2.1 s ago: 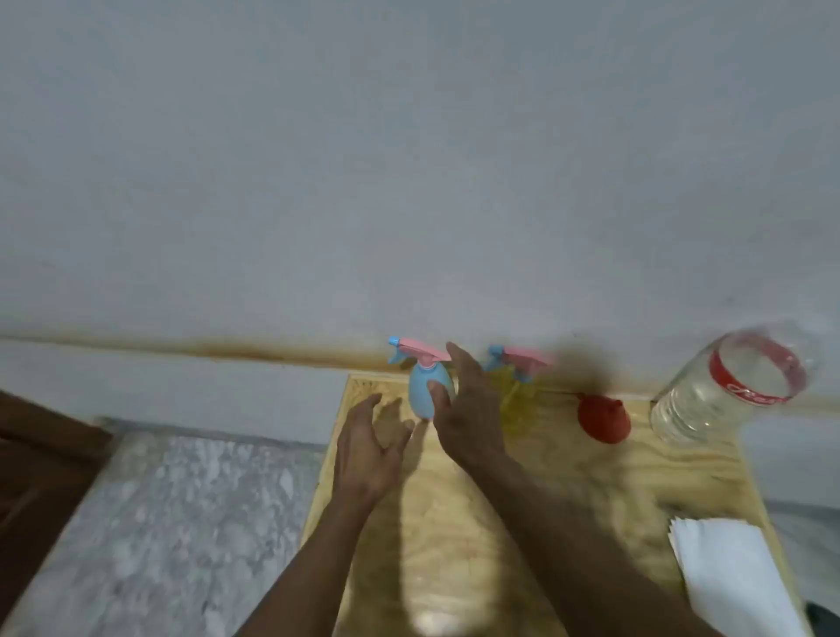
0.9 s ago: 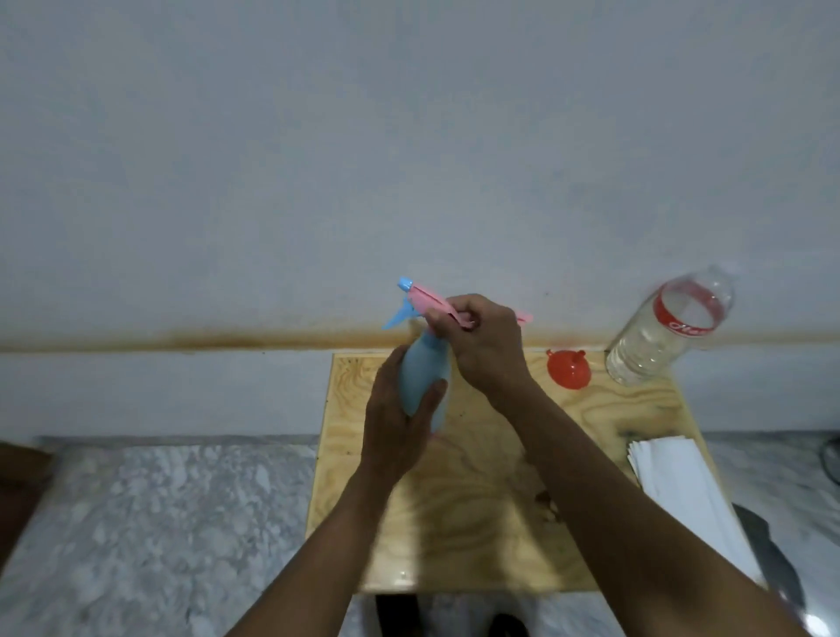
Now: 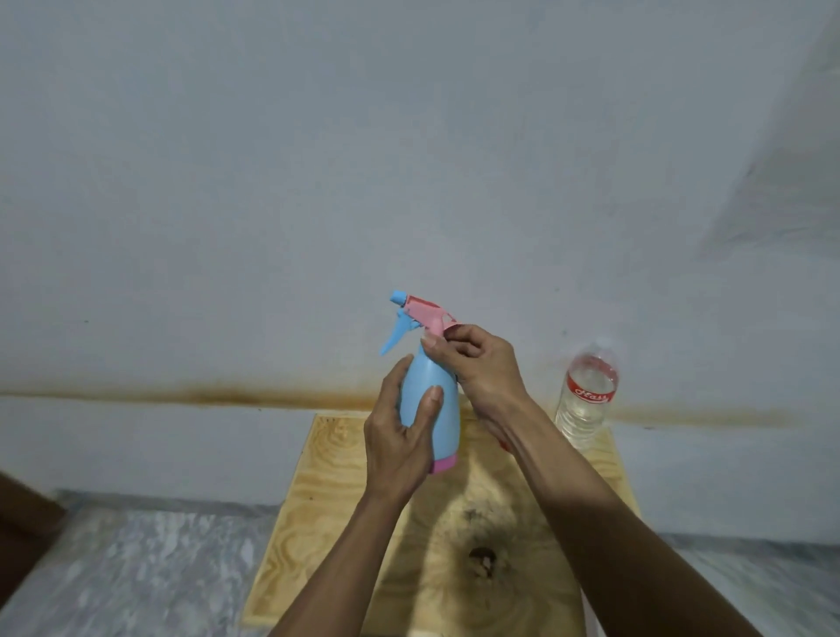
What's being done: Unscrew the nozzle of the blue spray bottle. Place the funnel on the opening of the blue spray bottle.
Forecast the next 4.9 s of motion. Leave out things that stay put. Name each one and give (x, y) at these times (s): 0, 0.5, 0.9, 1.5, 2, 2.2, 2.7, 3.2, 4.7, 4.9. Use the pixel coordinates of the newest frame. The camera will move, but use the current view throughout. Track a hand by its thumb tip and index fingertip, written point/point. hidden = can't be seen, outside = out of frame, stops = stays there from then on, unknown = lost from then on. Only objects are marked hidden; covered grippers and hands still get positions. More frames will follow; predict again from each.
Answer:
blue spray bottle body: (430, 407) (367, 406) (335, 406) (327, 401) (319, 412) (313, 423) (295, 461) (311, 488) (362, 515) (365, 513)
pink and blue spray nozzle: (423, 315) (377, 313) (357, 307) (328, 302) (314, 312) (318, 300) (378, 276) (397, 438) (413, 501) (413, 501)
left hand: (435, 386)/(409, 357) (365, 383)/(351, 359) (333, 382)/(324, 358) (325, 376)/(315, 353) (320, 389)/(306, 361) (316, 399)/(303, 372) (296, 445)/(289, 414) (316, 476)/(306, 455) (370, 526)/(352, 499) (370, 527)/(355, 497)
right hand: (425, 340)/(433, 340) (370, 336)/(366, 345) (339, 338)/(335, 343) (335, 326)/(333, 334) (311, 334)/(329, 330) (322, 323)/(327, 325) (371, 303)/(379, 307) (400, 448)/(402, 460) (496, 445)/(516, 431) (499, 429)/(514, 411)

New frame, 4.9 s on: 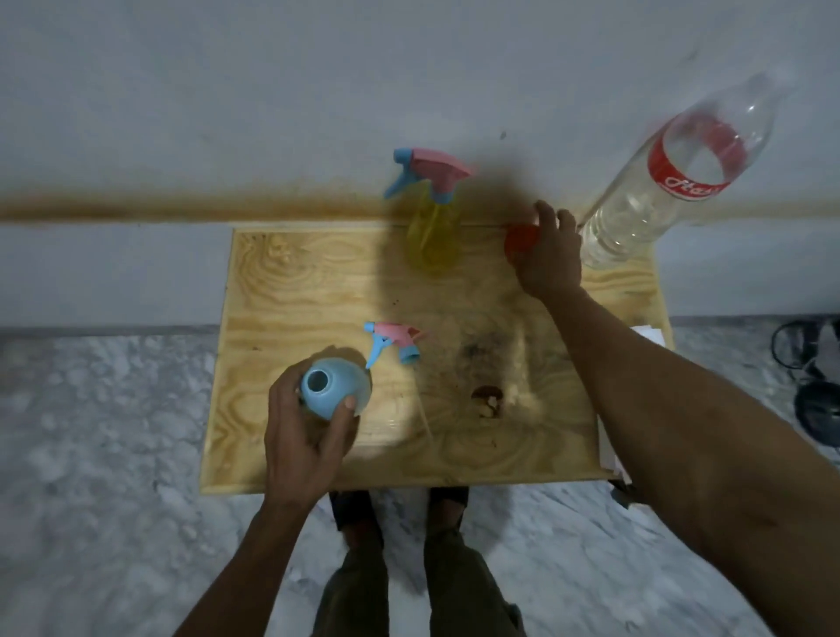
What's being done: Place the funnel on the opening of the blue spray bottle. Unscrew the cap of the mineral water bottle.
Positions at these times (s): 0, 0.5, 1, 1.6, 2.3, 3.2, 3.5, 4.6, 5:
red funnel: (520, 243) (509, 268) (444, 310) (326, 354) (313, 357) (317, 371) (310, 376) stops
white bottle cap: (770, 85) (770, 85) (770, 85) (770, 85) (770, 85) (770, 85) (770, 85) (770, 85) (751, 90)
left hand: (346, 401)/(316, 365) (350, 399)/(313, 366) (348, 405)/(314, 371) (346, 406)/(309, 363) (346, 408)/(314, 365) (328, 411)/(308, 379) (324, 416)/(308, 385) (712, 207)/(648, 142) (741, 190)/(681, 114)
right hand: (514, 241)/(536, 213) (494, 263)/(518, 254) (404, 327)/(455, 279) (290, 400)/(350, 323) (284, 411)/(335, 325) (288, 431)/(345, 328) (281, 436)/(346, 330) (783, 67)/(813, 40) (751, 91)/(764, 70)

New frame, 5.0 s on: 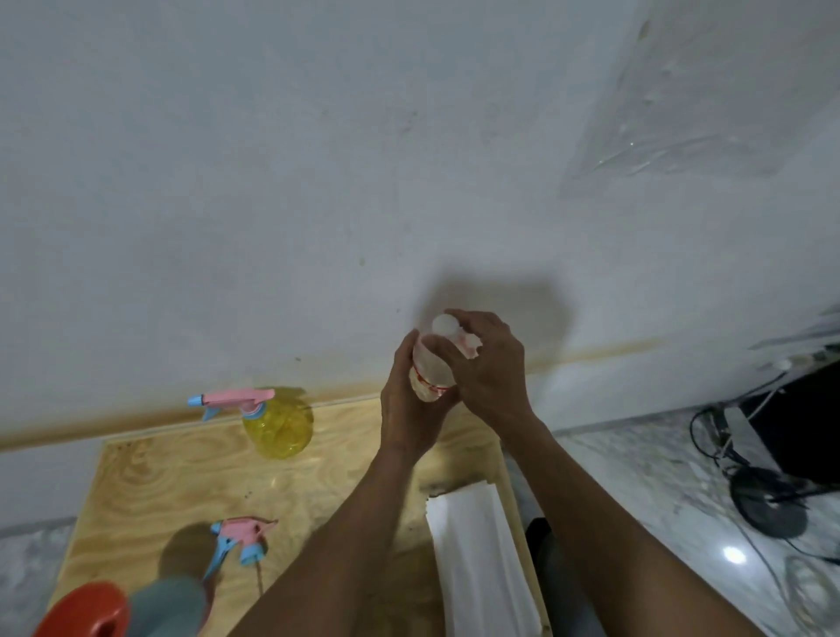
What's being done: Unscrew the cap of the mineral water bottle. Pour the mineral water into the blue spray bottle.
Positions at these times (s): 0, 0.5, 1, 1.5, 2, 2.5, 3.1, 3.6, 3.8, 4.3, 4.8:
clear water bottle with red label: (436, 365) (419, 372) (294, 499) outside (285, 573) (285, 576) (285, 580) (287, 564) (289, 569) (288, 570) (281, 583)
white bottle cap: (445, 326) (427, 329) (253, 442) outside (220, 596) (212, 611) (218, 614) (383, 521) (392, 556) (385, 571) hidden
left hand: (468, 391)/(418, 335) (457, 399)/(396, 346) (311, 542)/(219, 457) outside/(185, 614) outside/(220, 569) outside/(219, 569) outside/(220, 580) outside/(228, 567) outside/(231, 572) (307, 635)/(224, 570) outside/(210, 587)
right hand: (428, 337)/(444, 316) (411, 339)/(423, 320) (221, 474)/(233, 449) outside outside/(216, 576) outside/(204, 583) outside/(230, 583) (367, 530)/(388, 496) (382, 571)/(399, 539) (384, 577)/(386, 568) (329, 624)/(350, 543)

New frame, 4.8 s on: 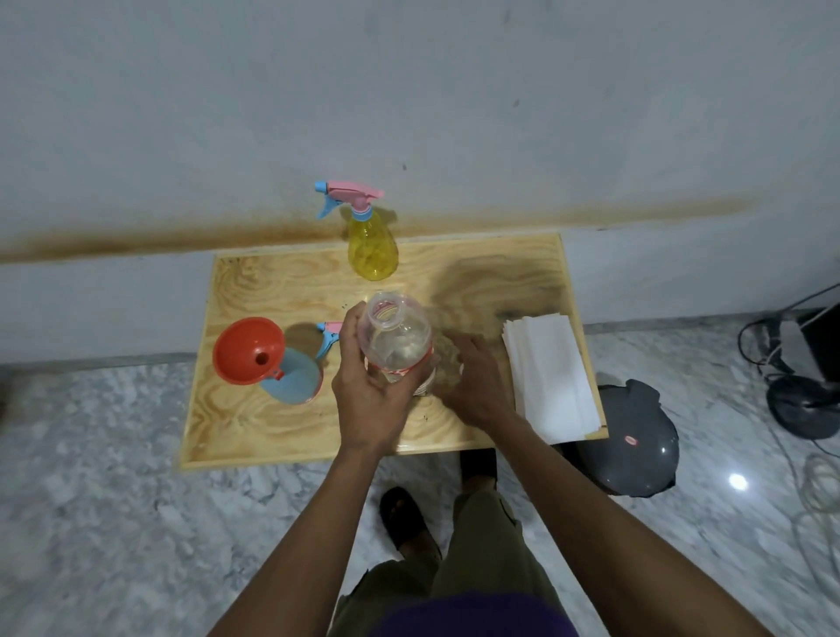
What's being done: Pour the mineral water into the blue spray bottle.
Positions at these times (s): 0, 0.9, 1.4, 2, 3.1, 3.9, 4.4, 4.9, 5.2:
clear water bottle with red label: (398, 341) (380, 331) (391, 319) (340, 300) (364, 338) stops
left hand: (437, 357)/(365, 301) (284, 350)/(196, 341) (284, 369)/(217, 325) (281, 377)/(230, 325) (275, 383)/(230, 317) (271, 386)/(228, 317) stops
right hand: (428, 388)/(445, 334) (353, 373)/(387, 302) (370, 360)/(389, 290) (310, 327)/(335, 231) (364, 370)/(328, 295) (371, 372)/(328, 300) (372, 375)/(328, 305) (375, 373)/(331, 304) (379, 373)/(332, 304)

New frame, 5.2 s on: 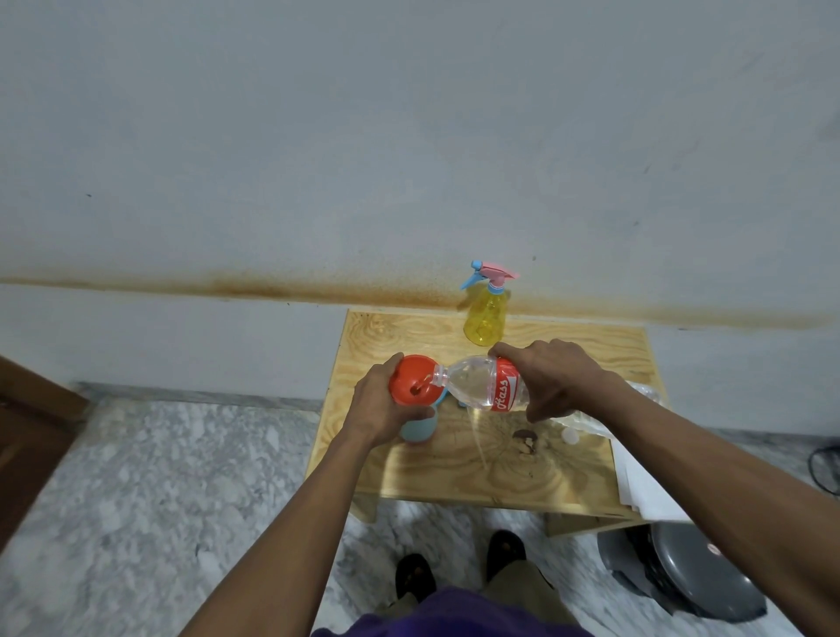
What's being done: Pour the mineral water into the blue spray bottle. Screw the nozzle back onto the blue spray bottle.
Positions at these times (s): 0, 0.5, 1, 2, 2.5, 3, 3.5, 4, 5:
red funnel: (416, 381) (416, 381) (415, 381) (413, 383) (410, 385) (410, 361) (506, 421) stops
clear water bottle with red label: (520, 386) (521, 387) (513, 389) (557, 374) (550, 378) (554, 382) (583, 374) (584, 375) (568, 393)
left hand: (435, 414)/(398, 353) (436, 415)/(398, 353) (435, 416)/(403, 357) (435, 414)/(399, 354) (438, 413)/(400, 353) (446, 391)/(401, 327) (532, 440)/(502, 381) (510, 447)/(517, 395) (434, 422)/(388, 399)
right hand: (529, 412)/(495, 350) (531, 415)/(497, 352) (517, 415)/(490, 351) (530, 378)/(583, 339) (523, 386)/(578, 349) (523, 401)/(572, 356) (563, 394)/(600, 345) (563, 400)/(602, 346) (486, 404)/(488, 398)

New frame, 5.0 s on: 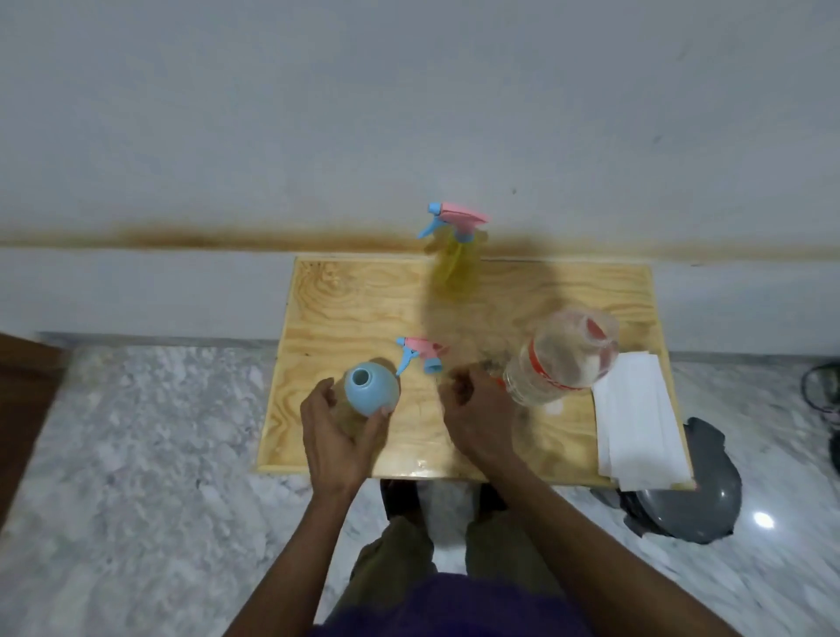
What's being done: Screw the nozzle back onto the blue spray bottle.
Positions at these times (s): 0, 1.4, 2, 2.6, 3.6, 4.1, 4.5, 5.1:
blue spray bottle body: (371, 389) (372, 387) (359, 437) (295, 378) (328, 343) (324, 325) (317, 319) (306, 327)
pink and blue spray nozzle: (421, 351) (545, 3) hidden (240, 175) (313, 140) (334, 92) (313, 111) (243, 91)
left hand: (386, 410)/(332, 383) (395, 413)/(306, 348) (368, 480)/(278, 386) (279, 394)/(204, 292) (322, 342)/(261, 247) (304, 317)/(255, 220) (282, 303)/(246, 207) (271, 309)/(237, 217)
right hand: (446, 389)/(449, 382) (555, 88)/(608, 78) unknown

